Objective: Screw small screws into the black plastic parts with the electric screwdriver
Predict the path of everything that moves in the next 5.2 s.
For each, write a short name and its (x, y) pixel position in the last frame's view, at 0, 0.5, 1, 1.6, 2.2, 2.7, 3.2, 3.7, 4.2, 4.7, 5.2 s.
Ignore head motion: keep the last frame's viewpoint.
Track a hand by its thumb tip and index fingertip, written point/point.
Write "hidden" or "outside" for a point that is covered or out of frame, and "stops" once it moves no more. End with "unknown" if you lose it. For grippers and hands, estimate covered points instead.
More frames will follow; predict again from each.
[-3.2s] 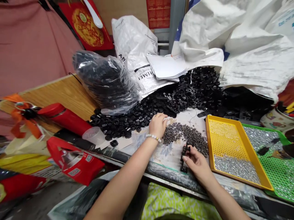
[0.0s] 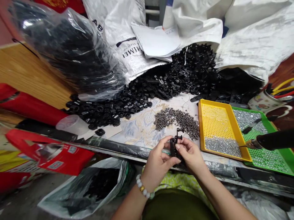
black plastic frame with knobs: (178, 143) (178, 143) (178, 143) (173, 142) (174, 146) (172, 146) (168, 142) (163, 141) (161, 142) (174, 147) (174, 147)
black plastic oblong housing: (173, 149) (173, 147) (173, 148) (169, 141) (170, 144) (169, 143) (165, 141) (161, 144) (160, 144) (172, 149) (171, 149)
flat black plastic cover plate: (195, 98) (195, 98) (195, 98) (195, 98) (195, 98) (190, 106) (183, 116) (163, 143) (162, 144) (173, 147) (172, 148)
left hand: (179, 159)/(171, 137) (179, 158)/(171, 136) (180, 158)/(172, 136) (173, 148)/(166, 130) (173, 153)/(164, 132) (173, 145)/(165, 131) (170, 143)/(163, 131) (166, 143)/(156, 133) (161, 140)/(159, 132) (174, 151)/(170, 132) (165, 137)/(170, 137)

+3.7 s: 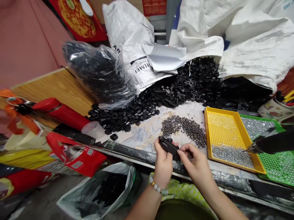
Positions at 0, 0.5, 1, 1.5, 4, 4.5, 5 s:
black plastic frame with knobs: (170, 147) (168, 148) (180, 153) (180, 153) (193, 156) (197, 156) (197, 157)
black plastic oblong housing: (168, 150) (167, 150) (178, 155) (177, 155) (191, 157) (195, 157) (196, 157)
flat black plastic cover plate: (170, 149) (169, 150) (179, 153) (178, 154) (193, 155) (197, 155) (198, 156)
black electric screwdriver: (277, 143) (277, 143) (277, 143) (277, 143) (277, 143) outside (283, 106)
left hand: (172, 149)/(163, 139) (168, 146)/(166, 138) (180, 157)/(176, 138) (171, 143)/(176, 143) (194, 152)/(194, 149) (201, 154)/(195, 148) (203, 156)/(196, 149)
right hand: (179, 152)/(180, 156) (178, 152)/(177, 153) (183, 152)/(178, 151) (192, 170)/(182, 168) outside (265, 103)/(258, 104) (258, 104)/(252, 105)

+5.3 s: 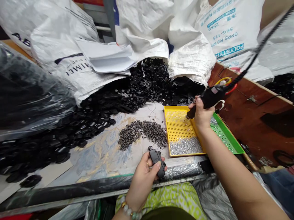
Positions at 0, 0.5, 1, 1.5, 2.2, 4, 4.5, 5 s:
black electric screwdriver: (209, 99) (199, 128) (192, 139) (231, 108) (218, 106) (224, 136) (212, 98) (206, 97)
right hand: (199, 98)/(197, 98) (179, 137)/(170, 126) (165, 149)/(162, 140) (212, 110)/(210, 103) (205, 107)/(205, 104) (189, 150)/(183, 119) (202, 97)/(199, 99) (198, 97)/(197, 97)

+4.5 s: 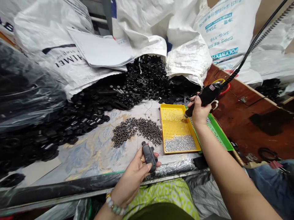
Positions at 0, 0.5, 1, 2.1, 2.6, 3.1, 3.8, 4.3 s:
black plastic frame with knobs: (150, 158) (150, 158) (150, 159) (147, 158) (136, 148) (121, 144) (99, 138) (129, 158)
black plastic oblong housing: (149, 159) (149, 159) (149, 160) (146, 158) (135, 149) (120, 144) (97, 136) (128, 156)
black electric screwdriver: (206, 97) (200, 97) (201, 98) hidden (190, 142) (195, 94) stops
small black plastic cap: hidden hidden hidden hidden hidden (108, 114) (123, 133) (138, 154)
left hand: (152, 161)/(149, 147) (152, 160)/(149, 147) (153, 161)/(150, 147) (153, 161)/(151, 147) (140, 151)/(136, 145) (108, 119)/(107, 114) (113, 134)/(110, 133) (133, 162)/(126, 145)

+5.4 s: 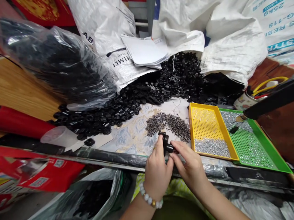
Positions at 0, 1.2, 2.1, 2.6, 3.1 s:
black plastic frame with knobs: (165, 145) (170, 143) (170, 145) (189, 157) (190, 159)
black plastic oblong housing: (165, 144) (169, 142) (169, 146) (188, 156) (190, 158)
black electric screwdriver: (271, 102) (271, 102) (271, 102) outside outside
small black plastic cap: (170, 148) (174, 146) (172, 148) (190, 161) (190, 161)
left hand: (168, 155)/(161, 135) (171, 154)/(166, 135) (174, 155)/(165, 135) (195, 160)/(187, 147) (200, 162)/(186, 147)
right hand: (175, 154)/(170, 142) (175, 152)/(171, 140) (176, 153)/(172, 136) outside outside

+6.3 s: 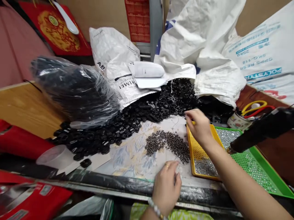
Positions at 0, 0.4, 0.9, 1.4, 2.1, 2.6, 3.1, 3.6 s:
black plastic frame with knobs: hidden hidden (177, 103) (193, 93) (143, 170) (171, 187) (146, 175) (145, 172)
left hand: (174, 174)/(178, 161) (172, 177)/(180, 169) unknown
right hand: (189, 119)/(186, 116) (163, 104)/(163, 98) (181, 105)/(177, 103) (187, 95)/(183, 93) (172, 181)/(166, 174) (166, 164)/(161, 166) (166, 150)/(160, 148) (171, 162)/(169, 164)

